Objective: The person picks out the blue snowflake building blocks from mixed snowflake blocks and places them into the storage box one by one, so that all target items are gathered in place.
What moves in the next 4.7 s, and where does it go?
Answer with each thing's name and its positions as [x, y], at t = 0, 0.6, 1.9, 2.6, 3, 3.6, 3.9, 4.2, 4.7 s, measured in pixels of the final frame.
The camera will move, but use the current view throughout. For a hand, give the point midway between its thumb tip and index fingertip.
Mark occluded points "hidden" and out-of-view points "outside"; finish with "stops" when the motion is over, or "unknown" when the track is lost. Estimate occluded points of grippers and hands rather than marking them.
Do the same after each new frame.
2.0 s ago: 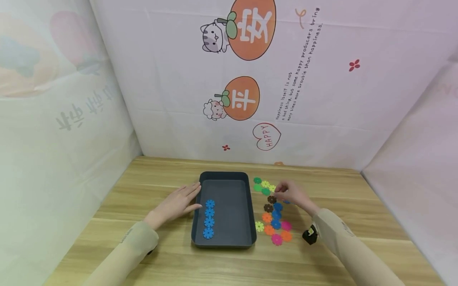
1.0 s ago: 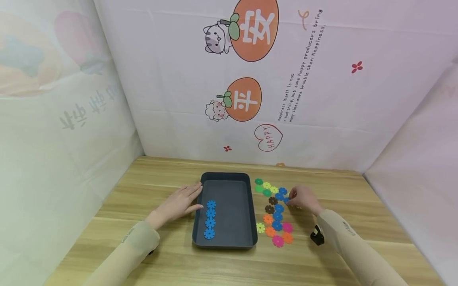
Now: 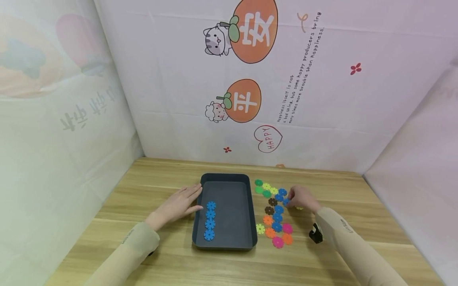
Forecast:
blue snowflake block: [286, 202] [282, 199] [231, 189] [215, 194] [212, 196] stops
right hand: [293, 204] [291, 198] [238, 186] [222, 192] [219, 193] [219, 194] [219, 194] [221, 193] [242, 190]

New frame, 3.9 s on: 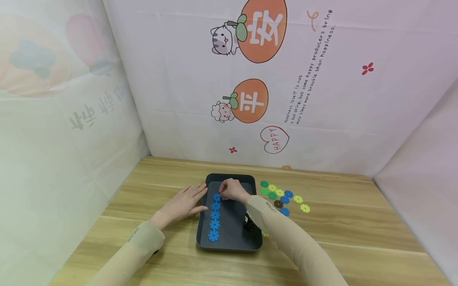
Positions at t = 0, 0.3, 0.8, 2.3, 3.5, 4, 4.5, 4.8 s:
right hand: [224, 195] [226, 193] [247, 191] [291, 213] [289, 214] [289, 214] [290, 212] [290, 210]

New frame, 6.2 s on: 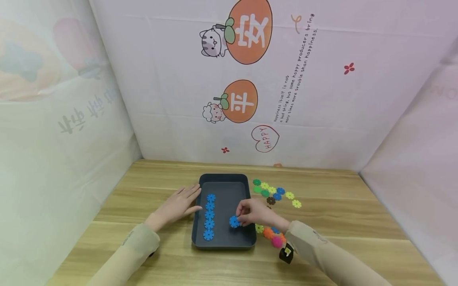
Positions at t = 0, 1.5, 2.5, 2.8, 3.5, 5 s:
blue snowflake block: [234, 222] [226, 234] stops
blue snowflake block: [276, 218] [276, 218] [276, 218] [276, 218] [275, 218] [250, 210]
right hand: [243, 219] [238, 223] [281, 214] [281, 218] [282, 220] [258, 207]

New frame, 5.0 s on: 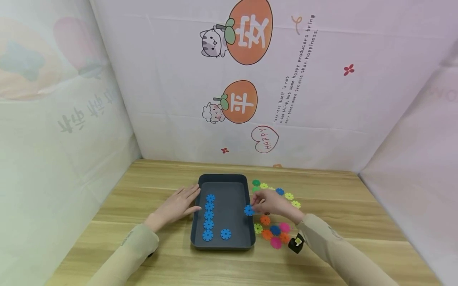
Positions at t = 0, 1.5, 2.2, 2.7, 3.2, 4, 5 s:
blue snowflake block: [249, 211] [227, 223] stops
right hand: [257, 208] [235, 220] [234, 220] [241, 211] [269, 210] [291, 192] [286, 193]

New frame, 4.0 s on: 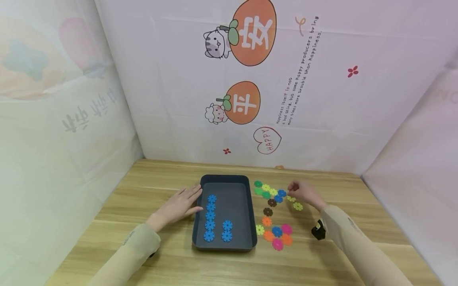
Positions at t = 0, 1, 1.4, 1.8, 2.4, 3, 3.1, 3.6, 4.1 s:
blue snowflake block: [282, 193] [282, 193] [282, 192] [281, 193] [277, 192] [250, 197] [246, 199] [232, 210] [229, 214]
right hand: [293, 194] [288, 194] [288, 195] [288, 194] [283, 191] [258, 194] [254, 196] [238, 207] [236, 210]

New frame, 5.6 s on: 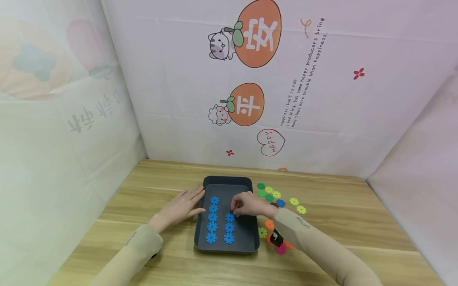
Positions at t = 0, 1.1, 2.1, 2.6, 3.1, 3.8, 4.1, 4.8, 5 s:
blue snowflake block: [281, 203] [281, 203] [280, 203] [281, 203] [280, 203] [259, 195] [249, 195] [233, 204] [231, 206]
right hand: [238, 212] [287, 206] [286, 204] [287, 204] [287, 201] [267, 194] [257, 194] [241, 202] [239, 204]

